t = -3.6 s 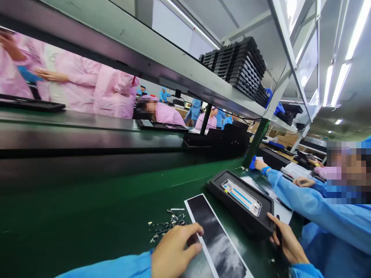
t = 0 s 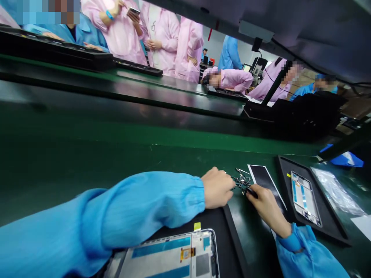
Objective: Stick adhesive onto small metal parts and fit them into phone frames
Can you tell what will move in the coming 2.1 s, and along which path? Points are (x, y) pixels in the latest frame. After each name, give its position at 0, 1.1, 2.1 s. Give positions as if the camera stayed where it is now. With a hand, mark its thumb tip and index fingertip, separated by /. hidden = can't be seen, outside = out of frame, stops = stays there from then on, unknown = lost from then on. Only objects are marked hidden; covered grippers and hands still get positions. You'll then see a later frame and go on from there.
black tweezers: (252, 192) (262, 199) (267, 201)
left hand: (231, 194)/(231, 198) (246, 189)/(245, 190) (255, 197)/(249, 197)

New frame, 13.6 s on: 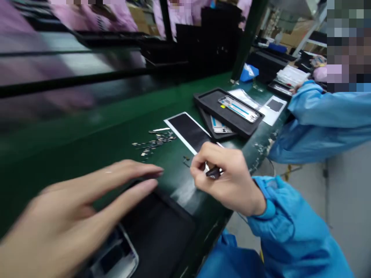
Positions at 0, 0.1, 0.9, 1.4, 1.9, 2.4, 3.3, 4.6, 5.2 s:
black tweezers: (213, 171) (189, 171) (119, 200) (115, 198) (119, 194) (195, 175) (259, 159) (246, 153) (232, 160)
small thin metal part: (187, 162) (156, 167) (50, 214) (63, 207) (69, 199) hidden hidden hidden (194, 176)
right hand: (198, 168)/(198, 177) (163, 175)/(166, 184) (75, 217)/(100, 225) (90, 217)/(89, 225) (91, 208)/(109, 214) (141, 213)/(145, 225) (241, 165)/(238, 163) (236, 155)/(238, 156) (216, 166)/(218, 163)

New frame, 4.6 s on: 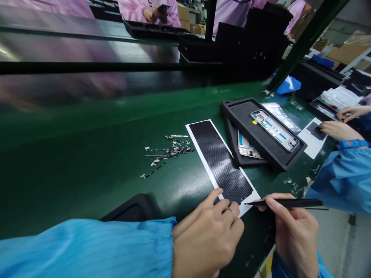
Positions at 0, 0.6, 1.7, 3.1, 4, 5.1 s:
black tweezers: (284, 203) (271, 221) (266, 220) (251, 220) hidden hidden
small thin metal part: hidden (209, 224) (209, 227) (192, 252) hidden hidden
left hand: (234, 223)/(236, 226) (210, 229)/(217, 230) (207, 231)/(215, 231) (196, 251)/(198, 272) unknown
right hand: (268, 201)/(268, 200) (241, 219)/(245, 215) (238, 216)/(241, 215) (252, 214)/(249, 210) unknown

